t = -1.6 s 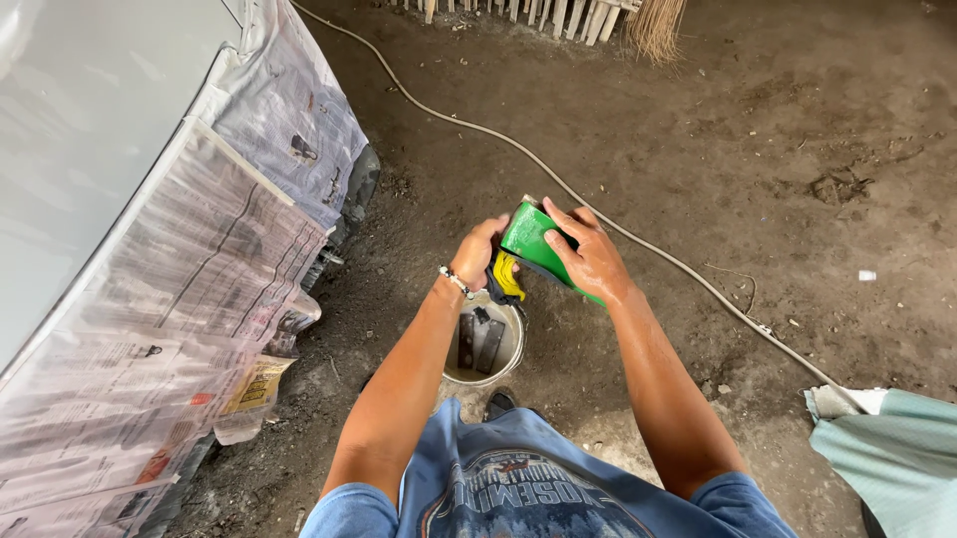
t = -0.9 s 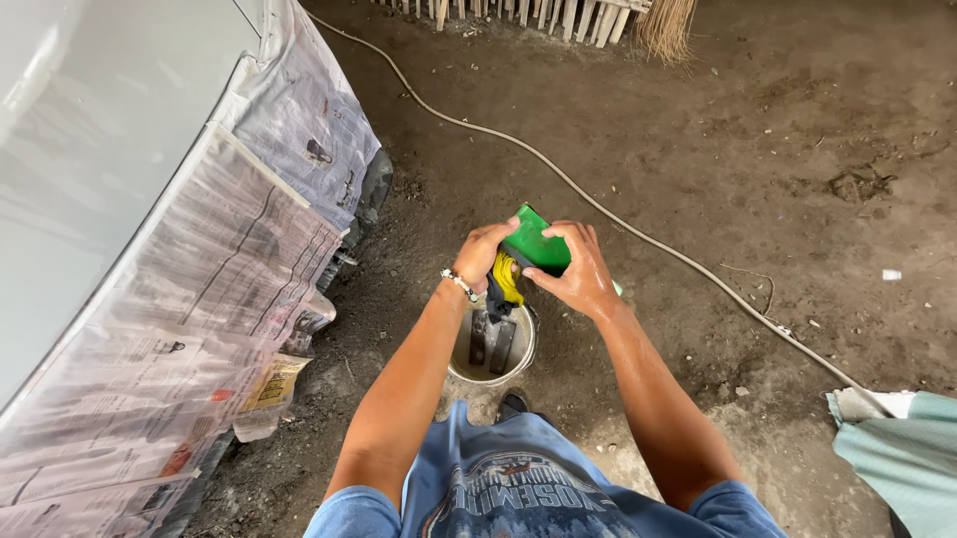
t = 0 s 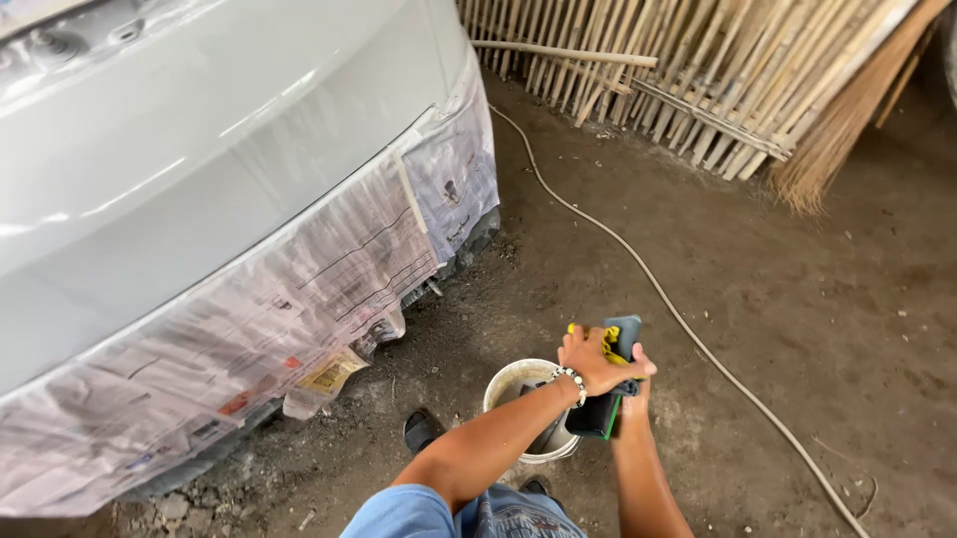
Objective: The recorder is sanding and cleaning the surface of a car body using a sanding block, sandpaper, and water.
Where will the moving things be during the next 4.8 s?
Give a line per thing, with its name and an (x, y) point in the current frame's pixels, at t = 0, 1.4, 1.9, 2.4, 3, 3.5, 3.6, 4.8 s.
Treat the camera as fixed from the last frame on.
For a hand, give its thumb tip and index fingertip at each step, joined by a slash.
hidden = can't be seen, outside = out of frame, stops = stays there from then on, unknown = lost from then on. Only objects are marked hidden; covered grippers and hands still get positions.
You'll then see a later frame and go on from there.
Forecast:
green and black sanding block wrapped in sandpaper: (609, 381) hidden hidden (553, 382) (420, 270) (354, 65) (378, 76) (398, 80)
yellow and grey cloth: (615, 351) (631, 357) (588, 340) (535, 329) (378, 244) (249, 103) (290, 101) (332, 69)
left hand: (652, 370)/(601, 332) (634, 371)/(627, 352) (599, 357)/(591, 340) (547, 341)/(526, 322) (392, 243)/(374, 235) (260, 99)/(234, 83) (296, 98)/(271, 84) (336, 52)/(340, 34)

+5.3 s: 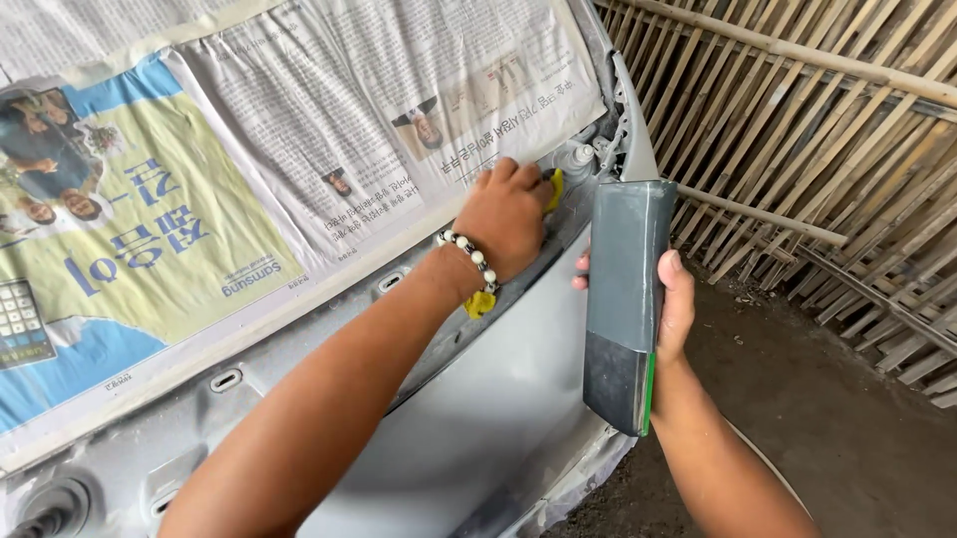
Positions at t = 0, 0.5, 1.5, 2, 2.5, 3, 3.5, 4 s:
green and black sanding block wrapped in sandpaper: (627, 303) (629, 302) (613, 285) (602, 277) (568, 283) (578, 280) (578, 270) (482, 308)
yellow and grey cloth: (520, 239) (501, 246) (516, 245) (425, 289) (370, 335) (321, 393) (296, 385) (308, 376)
left hand: (527, 219)/(542, 196) (516, 221)/(517, 209) (492, 262)/(522, 250) (405, 310)/(435, 291) (347, 365)/(375, 356) (308, 420)/(334, 407) (272, 435)/(315, 420) (329, 390)/(333, 335)
right hand: (674, 250)/(608, 222) (675, 253)/(608, 227) (659, 248)/(598, 219) (645, 237)/(587, 217) (619, 259)/(550, 215) (628, 265)/(559, 221) (626, 256)/(556, 226) (525, 284)/(456, 253)

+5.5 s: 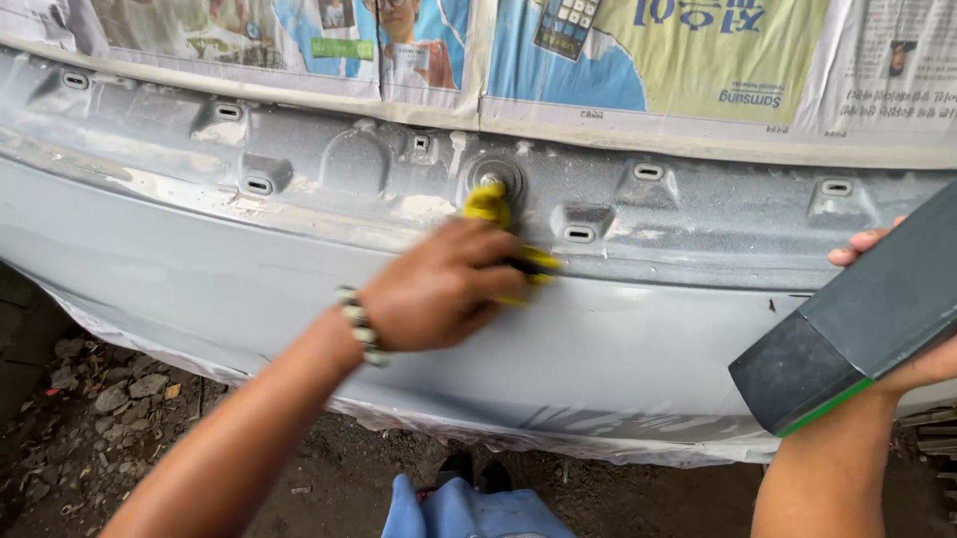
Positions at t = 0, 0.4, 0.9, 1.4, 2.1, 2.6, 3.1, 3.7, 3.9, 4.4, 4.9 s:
green and black sanding block wrapped in sandpaper: (867, 314) (813, 271) (717, 294) (708, 348) (493, 275) (505, 262) (552, 272) (510, 253) (502, 251) (368, 217) (309, 156)
yellow and grey cloth: (505, 242) (505, 234) (328, 180) (353, 207) (310, 186) (185, 137) (220, 158) (223, 141) (170, 120) (279, 143) (130, 77)
left hand: (493, 303)/(509, 287) (547, 284)/(546, 250) (340, 220)/(340, 197) (371, 268)/(362, 250) (343, 233)/(325, 221) (200, 141)/(183, 137) (228, 157)/(215, 142) (228, 166)/(220, 150) (199, 146)/(189, 130) (294, 175)/(285, 153) (135, 106)/(129, 80)
right hand: (917, 283)/(896, 236) (901, 264)/(809, 208) (766, 300)/(738, 229) (754, 285)/(737, 257) (497, 267)/(519, 190) (505, 251)/(534, 177) (573, 272)/(560, 222) (510, 257)/(526, 183) (504, 249)/(518, 176) (363, 176)/(389, 142) (287, 136)/(348, 111)

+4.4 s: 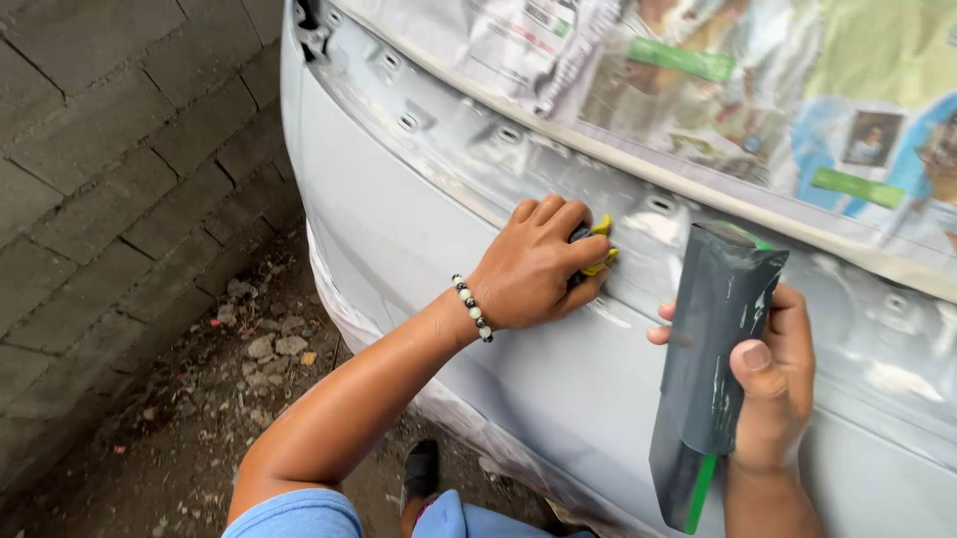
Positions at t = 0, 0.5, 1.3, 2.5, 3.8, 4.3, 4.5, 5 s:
green and black sanding block wrapped in sandpaper: (712, 374) (644, 281) (645, 302) (588, 398) outside outside outside outside
yellow and grey cloth: (592, 247) (440, 133) (529, 231) (455, 187) (491, 469) outside outside (460, 514)
left hand: (593, 280)/(596, 259) (433, 159)/(440, 137) (544, 254)/(537, 234) (491, 210)/(488, 190) (499, 475)/(504, 462) (492, 454)/(492, 462) (481, 460)/(471, 467) (469, 470)/(497, 504)
right hand: (756, 348)/(740, 293) (655, 269)/(688, 241) (655, 303)/(704, 241) (605, 387)/(635, 349) (569, 523)/(547, 506) outside outside/(580, 535) (543, 518)/(541, 495)

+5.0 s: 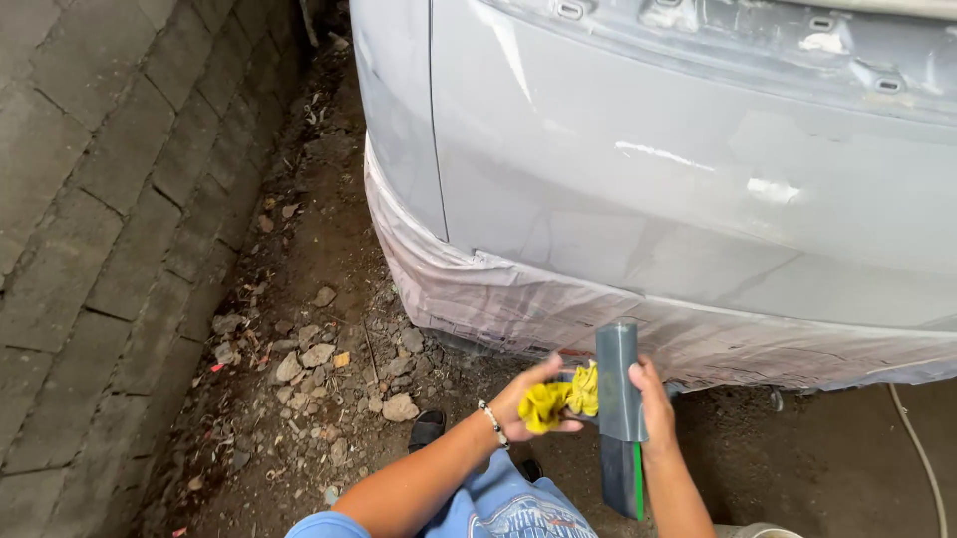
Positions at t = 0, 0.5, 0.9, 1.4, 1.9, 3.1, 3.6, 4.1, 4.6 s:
green and black sanding block wrapped in sandpaper: (621, 418) (544, 407) (461, 386) (427, 391) (391, 383) (429, 380) (486, 387) (533, 403) (533, 402)
yellow and grey cloth: (559, 399) (513, 379) (425, 371) (381, 345) (330, 326) (371, 314) (477, 73) (595, 211) (523, 248)
left hand: (555, 360)/(586, 378) (511, 345)/(513, 345) (424, 344)/(442, 331) (377, 328)/(379, 315) (329, 299)/(340, 288) (382, 298)/(373, 283) (513, 112)/(519, 65) (579, 239)/(604, 223) (513, 262)/(535, 258)
right hand: (641, 367)/(623, 355) (562, 355)/(540, 353) (463, 343)/(461, 330) (419, 337)/(401, 343) (367, 327)/(355, 339) (394, 329)/(399, 323) (475, 340)/(480, 330) (540, 356)/(533, 353) (538, 356)/(533, 360)

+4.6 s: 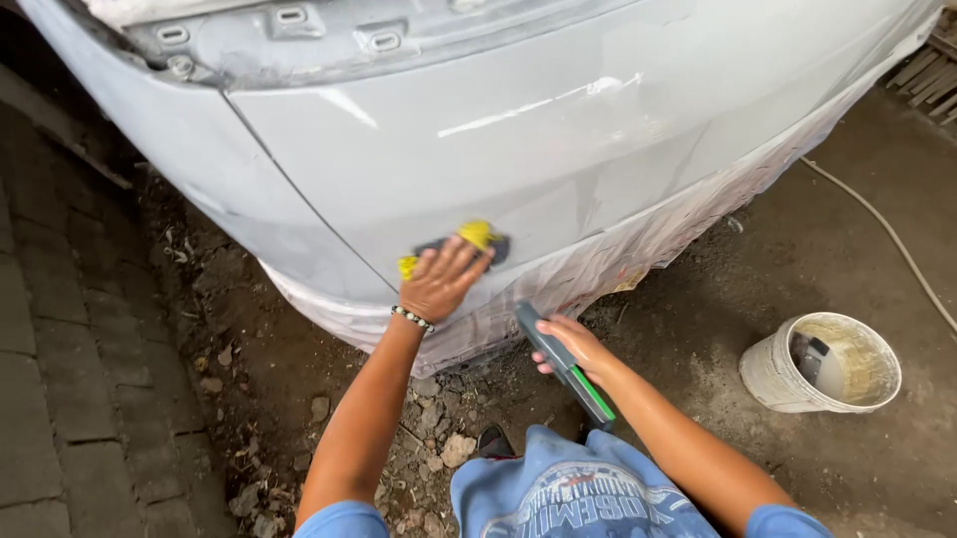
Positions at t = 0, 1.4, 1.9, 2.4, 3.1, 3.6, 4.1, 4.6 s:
green and black sanding block wrapped in sandpaper: (565, 365) (543, 370) (522, 393) (481, 404) (495, 374) (502, 383) (494, 373) (543, 348)
yellow and grey cloth: (461, 247) (376, 450) (384, 435) (412, 462) (367, 450) (438, 417) (447, 396) (458, 375)
left hand: (460, 264)/(478, 248) (378, 422)/(364, 422) (380, 479)/(375, 480) (377, 474)/(373, 464) (368, 461)/(371, 431) (427, 415)/(423, 406) (462, 370)/(468, 359) (458, 368)/(448, 373)
right hand: (541, 324)/(537, 330) (515, 343)/(509, 352) (484, 371)/(468, 382) (460, 371)/(428, 412) (466, 343)/(439, 372) (475, 342)/(461, 365) (490, 310)/(432, 354) (516, 303)/(484, 327)

